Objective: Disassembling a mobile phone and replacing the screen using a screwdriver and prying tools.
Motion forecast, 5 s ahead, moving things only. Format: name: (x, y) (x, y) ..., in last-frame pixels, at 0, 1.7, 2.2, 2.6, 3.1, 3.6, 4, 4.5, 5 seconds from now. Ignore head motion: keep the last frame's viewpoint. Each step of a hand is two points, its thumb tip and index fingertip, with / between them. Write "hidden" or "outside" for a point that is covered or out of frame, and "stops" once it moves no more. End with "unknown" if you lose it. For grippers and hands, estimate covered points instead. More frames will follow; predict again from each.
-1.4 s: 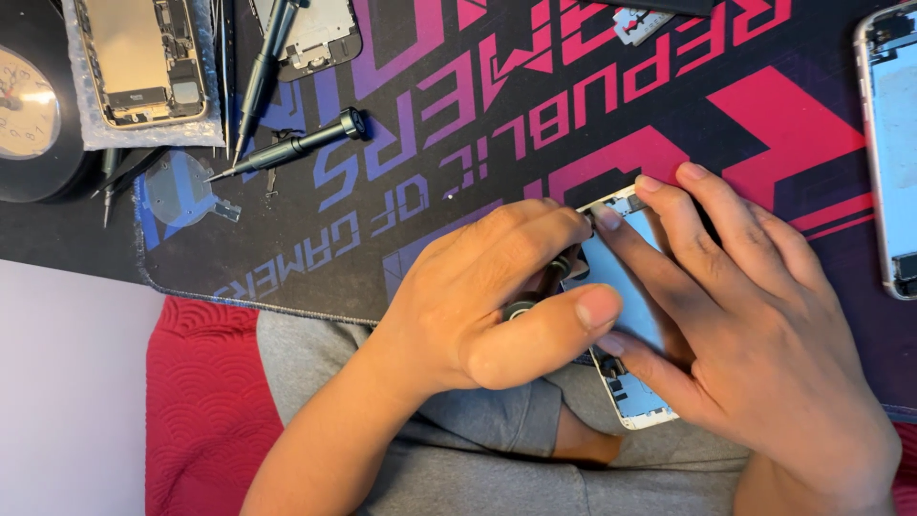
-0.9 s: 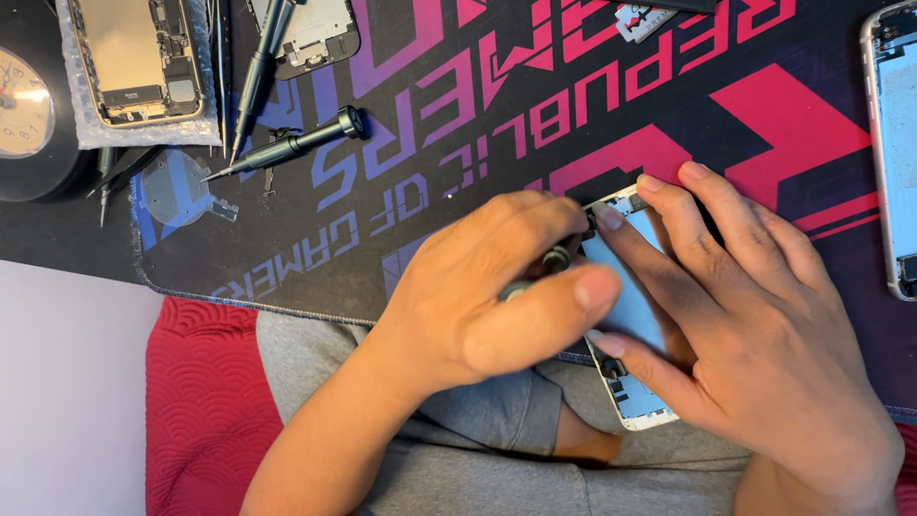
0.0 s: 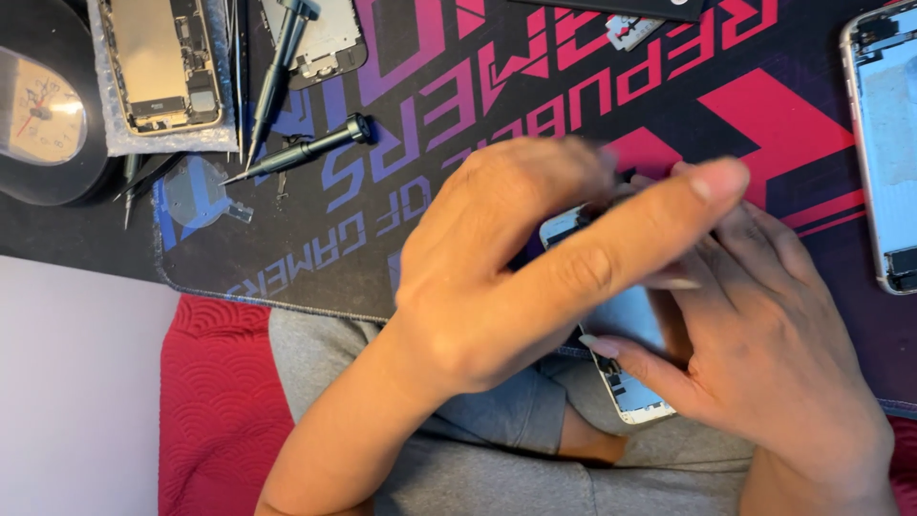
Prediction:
white phone screen assembly: (619, 308) (638, 388) (638, 388) (638, 388) (561, 376) hidden outside (760, 231) (796, 258)
open phone body with empty battery bay: (885, 151) (885, 151) (885, 151) outside (790, 281) (744, 396) (717, 371) (611, 360) (622, 321)
left hand: (645, 207)/(702, 174) outside outside outside (520, 348)/(571, 323) unknown
right hand: (597, 345)/(642, 244) outside/(825, 265) outside/(894, 336) (866, 281)/outside (743, 391)/outside outside outside (598, 337)/(707, 267) (706, 215)/(753, 188)

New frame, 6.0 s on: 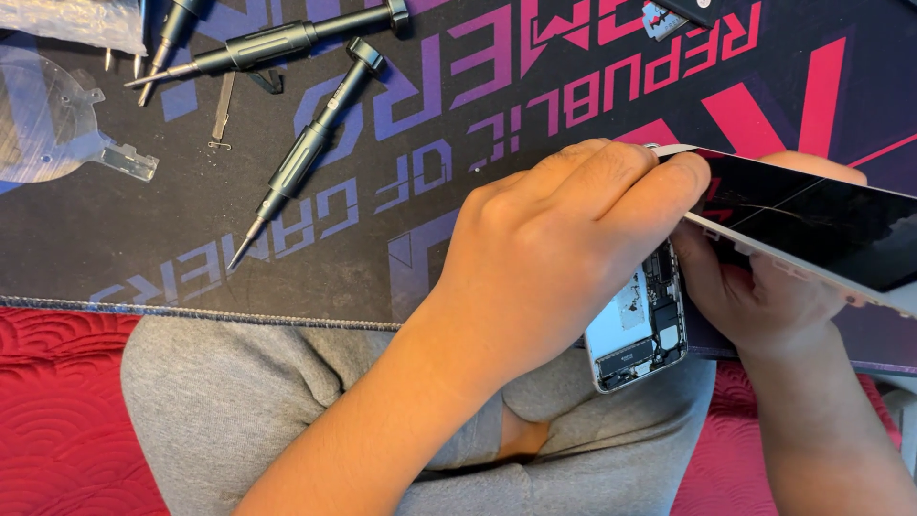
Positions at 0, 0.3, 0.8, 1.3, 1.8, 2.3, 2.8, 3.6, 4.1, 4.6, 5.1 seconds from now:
white phone screen assembly: (802, 222) (802, 220) (791, 209) (796, 202) (778, 194) (782, 199) (778, 202) (790, 200) stops
open phone body with empty battery bay: (638, 308) (632, 318) (627, 328) (626, 327) (621, 333) stops
left hand: (611, 171)/(667, 174) (590, 207)/(662, 181) (582, 180)/(642, 195) (586, 189)/(642, 193) (581, 197)/(628, 187) (579, 200)/(628, 191) (594, 182)/(627, 188) (593, 181)/(619, 200) (579, 193)/(616, 205) stops
right hand: (674, 214)/(710, 176) (662, 220)/(706, 201) (679, 188)/(708, 194) (682, 205)/(694, 198) (646, 370)/(676, 239) (672, 393)/(678, 252) (673, 388)/(683, 240) (702, 390)/(693, 236) (726, 390)/(710, 237) (724, 389)/(709, 233) (710, 393)/(678, 234)

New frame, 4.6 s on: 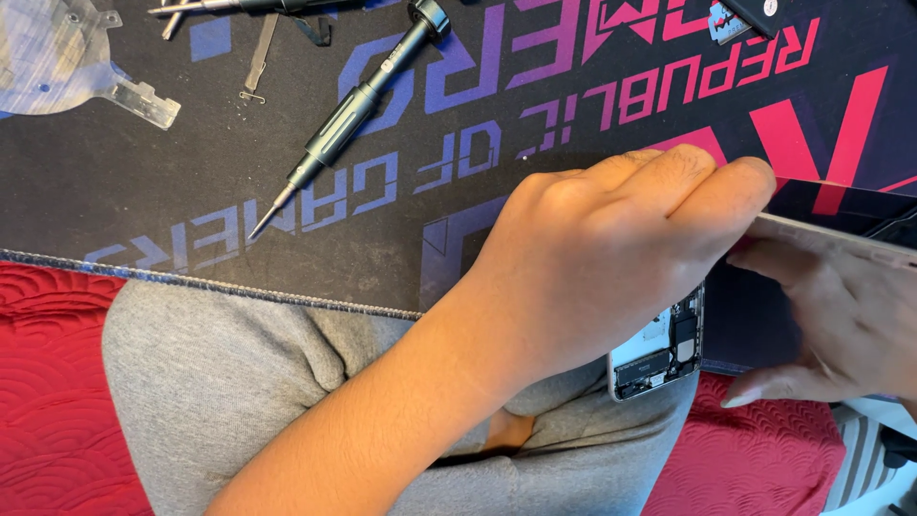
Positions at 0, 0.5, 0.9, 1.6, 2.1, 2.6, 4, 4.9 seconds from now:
white phone screen assembly: (845, 221) (846, 225) (838, 221) (845, 219) outside (875, 309) (882, 219) (897, 234)
open phone body with empty battery bay: (656, 341) (656, 341) (656, 341) (656, 341) (665, 306) (720, 320) (683, 301) (683, 301)
left hand: (652, 185)/(695, 214) (647, 190)/(695, 215) (646, 187)/(694, 214) (641, 181)/(684, 217) (664, 212)/(760, 212) (762, 249)/(806, 270) (780, 198)/(810, 180) (813, 202)/(807, 207)
right hand: (735, 400)/(741, 246) (723, 404)/(706, 244) (717, 403)/(729, 241) (727, 407)/(739, 246) (607, 386)/(787, 320) (725, 378)/(822, 230) (732, 400)/(753, 353) (704, 385)/(750, 327)

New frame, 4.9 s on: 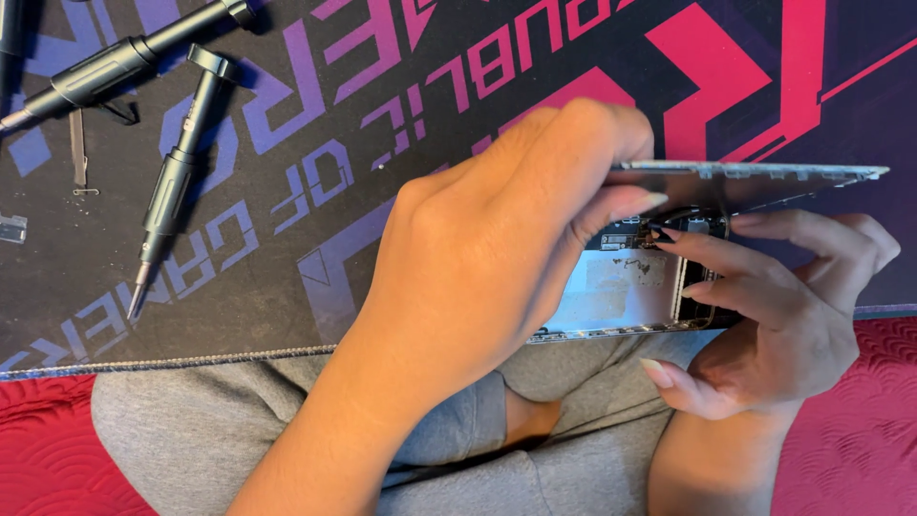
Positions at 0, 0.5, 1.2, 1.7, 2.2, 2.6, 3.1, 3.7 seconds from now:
white phone screen assembly: (724, 183) (740, 184) (729, 176) (698, 166) (681, 170) stops
left hand: (624, 168)/(624, 172) (635, 179)/(627, 184) (626, 177)/(628, 170) (601, 175)/(596, 187) (594, 173)/(587, 183) (585, 166)/(573, 182) (541, 203)/(581, 185) (569, 185)/(568, 183)
right hand: (652, 367)/(704, 288) (658, 369)/(709, 292) (630, 359)/(681, 289) (606, 366)/(661, 279) (584, 379)/(649, 290) (564, 395)/(641, 295) (562, 393)/(659, 301) (574, 397)/(631, 303)

